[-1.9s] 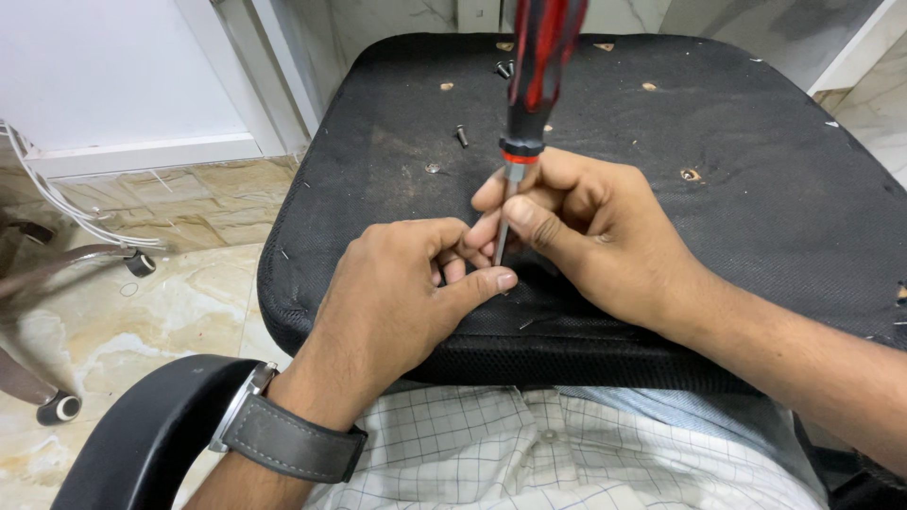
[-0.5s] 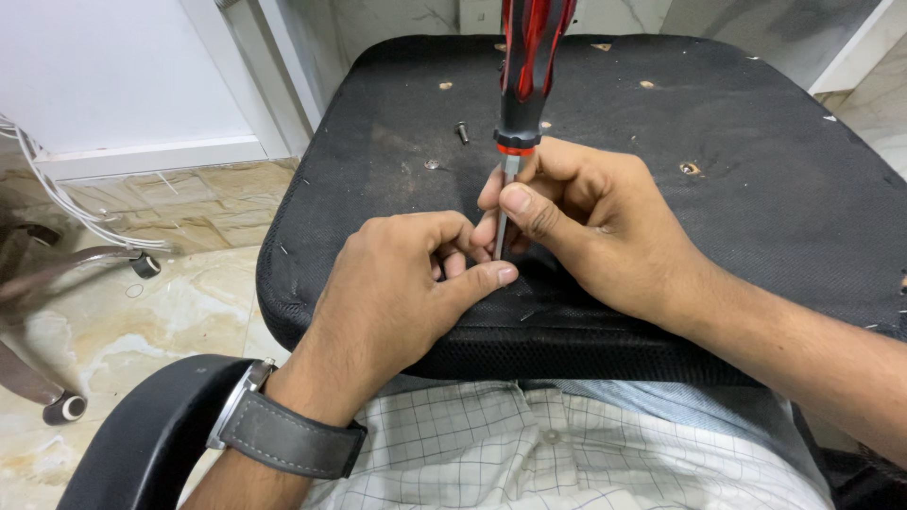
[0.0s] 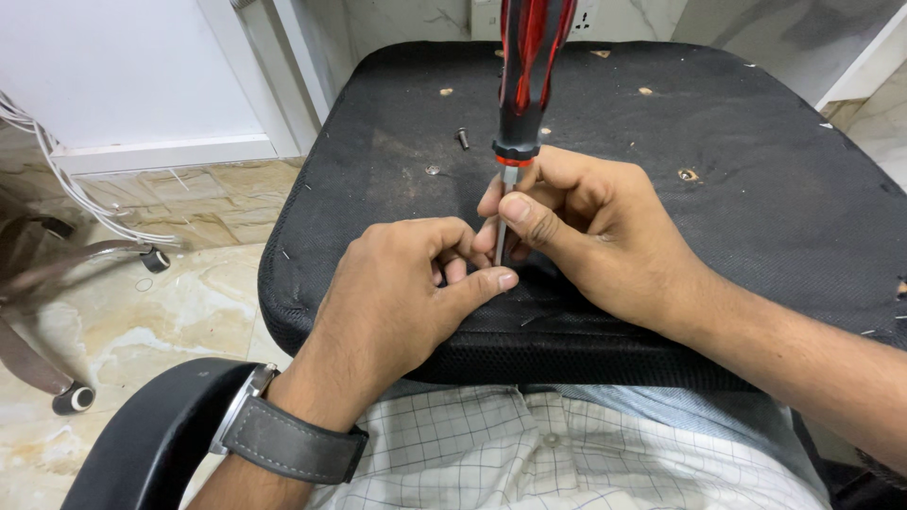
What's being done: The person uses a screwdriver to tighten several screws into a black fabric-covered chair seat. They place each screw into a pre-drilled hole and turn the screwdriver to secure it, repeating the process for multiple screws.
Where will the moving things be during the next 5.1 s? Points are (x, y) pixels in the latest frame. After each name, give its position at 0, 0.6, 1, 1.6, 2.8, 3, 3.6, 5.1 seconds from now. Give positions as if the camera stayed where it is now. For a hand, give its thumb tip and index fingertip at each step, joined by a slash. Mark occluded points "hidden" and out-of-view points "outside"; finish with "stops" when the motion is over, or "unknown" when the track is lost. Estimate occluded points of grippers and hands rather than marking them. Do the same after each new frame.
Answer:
red and black screwdriver: (516, 147) (515, 148) (512, 147) (512, 147) (532, 161) (523, 151) stops
right hand: (509, 205)/(489, 211) (507, 205)/(491, 213) (507, 207)/(498, 218) (506, 209)/(500, 220) (499, 228)/(504, 220) (505, 215)/(487, 213) stops

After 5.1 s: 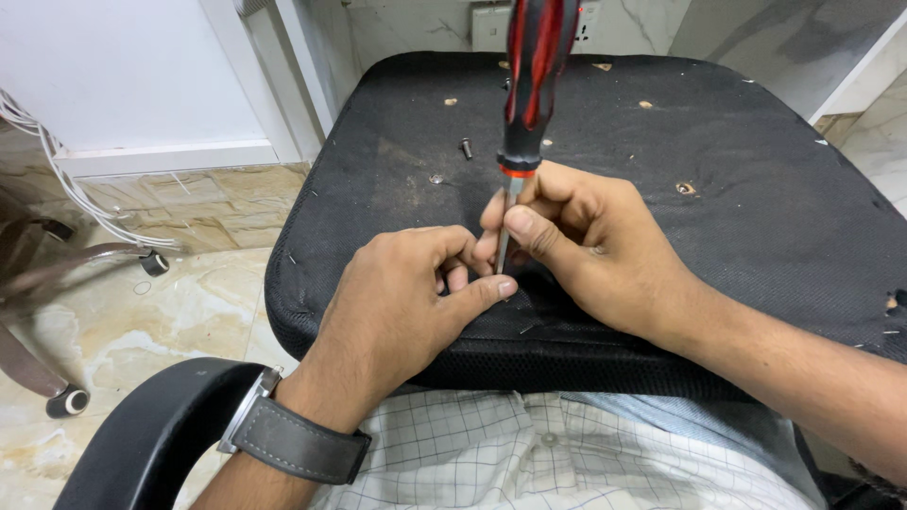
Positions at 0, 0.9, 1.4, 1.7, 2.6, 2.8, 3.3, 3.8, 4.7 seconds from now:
red and black screwdriver: (519, 160) (546, 159) (534, 152) (531, 163) (540, 162) (537, 162) (517, 166) (524, 162) (530, 163)
right hand: (513, 219)/(495, 225) (521, 208)/(485, 201) (521, 200)/(491, 214) (503, 224)/(501, 230) (523, 202)/(475, 207) (537, 200)/(474, 192) (506, 219)/(496, 236) (534, 205)/(497, 232) (508, 223)/(495, 227)

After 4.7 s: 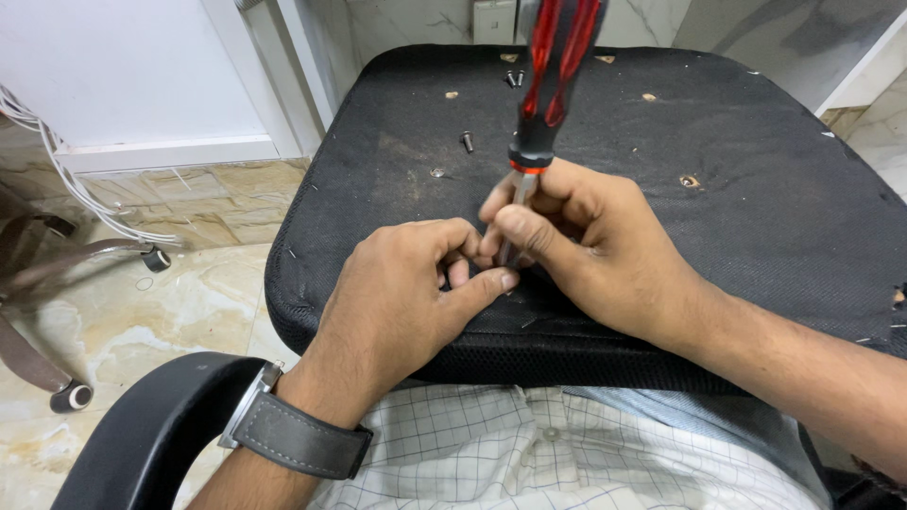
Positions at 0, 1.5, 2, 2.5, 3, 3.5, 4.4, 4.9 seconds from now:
right hand: (508, 218)/(495, 222) (511, 216)/(502, 222) (507, 213)/(506, 212) (505, 215)/(508, 211) (504, 218)/(507, 212) (506, 220)/(507, 217) (505, 217)/(512, 213) (502, 223)/(500, 233)

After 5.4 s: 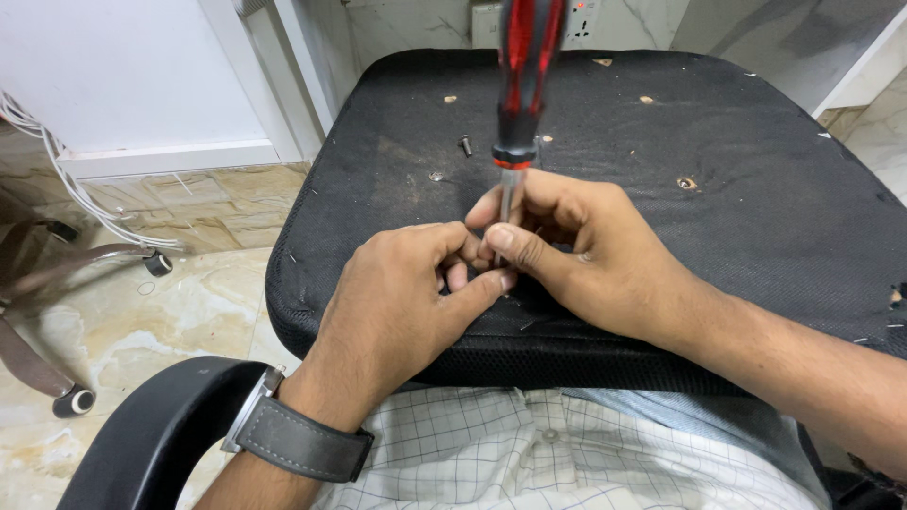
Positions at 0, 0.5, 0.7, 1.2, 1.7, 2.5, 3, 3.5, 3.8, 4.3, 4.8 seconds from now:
red and black screwdriver: (513, 153) (551, 104) (544, 109) (613, 97) (617, 77) (676, 79) (641, 75) (777, 80) (696, 120) (626, 167) (601, 195)
black fabric chair seat: (595, 200) (595, 200) (595, 200) (595, 200) (595, 200) (595, 200) (595, 200) (582, 176) stops
pair of dark metal screws: (513, 81) (513, 81) (513, 81) (513, 81) hidden hidden (495, 173) (491, 161) stops
left hand: (505, 283)/(468, 284) (508, 278)/(478, 283) (503, 259)/(475, 249) (541, 158)/(507, 150) (535, 86)/(522, 40) (514, 133)/(511, 126) (494, 201)/(480, 181) (435, 220)/(407, 172) (427, 224)/(402, 192) (423, 236)/(405, 202) (381, 204)/(345, 174)
right hand: (496, 238)/(476, 227) (537, 167)/(531, 206) (572, 137)/(566, 182) (615, 139)/(603, 172) (615, 123)/(603, 163) (675, 117)/(656, 148) (654, 113)/(645, 135) (796, 109)/(789, 139) (752, 162)/(757, 190) (671, 202)/(699, 205) (658, 242)/(690, 246)

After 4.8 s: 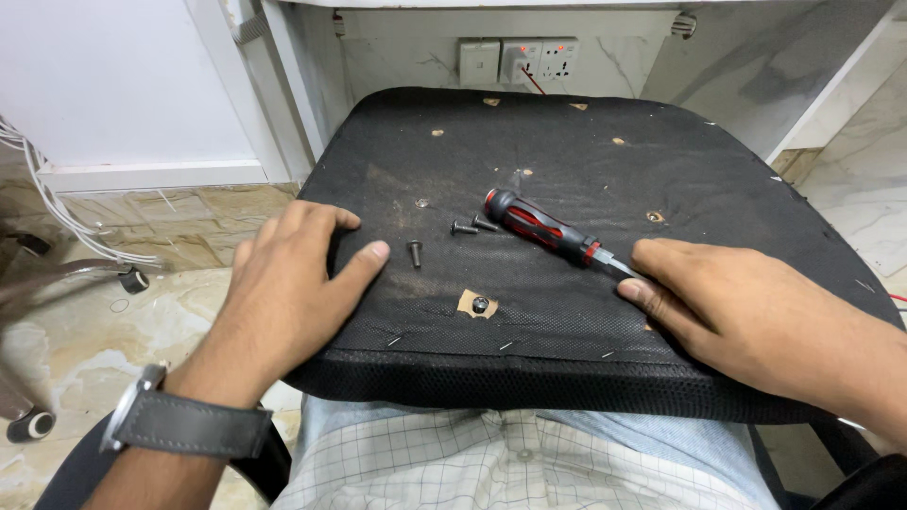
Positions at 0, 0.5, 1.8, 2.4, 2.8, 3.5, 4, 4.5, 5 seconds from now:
red and black screwdriver: (581, 248) (626, 214) (630, 210) (676, 198) (751, 183) (788, 187) (697, 252) (710, 147) (738, 148)
black fabric chair seat: (560, 229) (561, 234) (561, 234) (561, 234) (572, 234) (566, 225) (538, 222) (551, 223) (536, 231)
left hand: (380, 251)/(347, 220) (444, 221)/(425, 171) (425, 231)/(407, 235) (458, 229)/(404, 211) (368, 281)/(327, 248) (314, 178)/(308, 186) (380, 153)/(321, 118) (738, 457)/(677, 306) (595, 312)/(558, 266)
right hand: (632, 294)/(661, 298) (663, 242)/(693, 242) (669, 232)/(685, 229) (717, 217)/(754, 230) (776, 206)/(799, 210) (794, 209)/(823, 233) (712, 307)/(756, 319) (729, 165)/(750, 160) (752, 165)/(769, 185)

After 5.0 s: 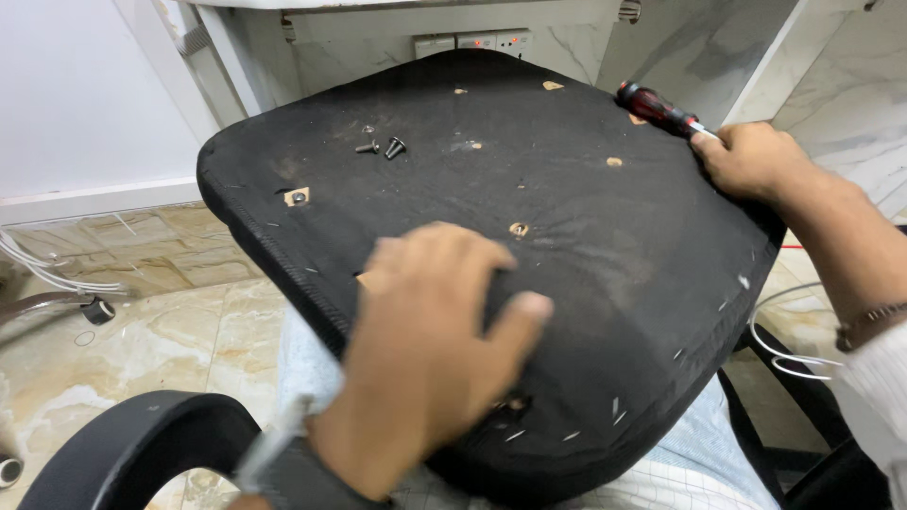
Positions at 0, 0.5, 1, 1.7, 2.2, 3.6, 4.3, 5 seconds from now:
red and black screwdriver: (686, 125) (703, 174) (750, 265) (748, 282) (529, 273) (571, 164) (575, 164) (315, 156)
black fabric chair seat: (499, 224) (484, 262) (459, 288) (444, 302) (422, 309) stops
dark metal screw: (367, 147) (367, 147) (367, 147) (367, 147) hidden (286, 257) (289, 322) (293, 341)
left hand: (540, 309)/(503, 265) (316, 237)/(267, 207) (245, 179)/(255, 189) (316, 218)/(272, 167) (365, 206)/(373, 179) (306, 251)/(314, 246) (341, 329)/(323, 312) (359, 348)/(335, 323)
right hand: (700, 141)/(718, 158) (725, 194)/(755, 218) (767, 302)/(801, 332) (765, 338)/(782, 343) (568, 310)/(597, 310) (607, 193)/(609, 240) (523, 212)/(537, 236) (326, 234)/(342, 252)

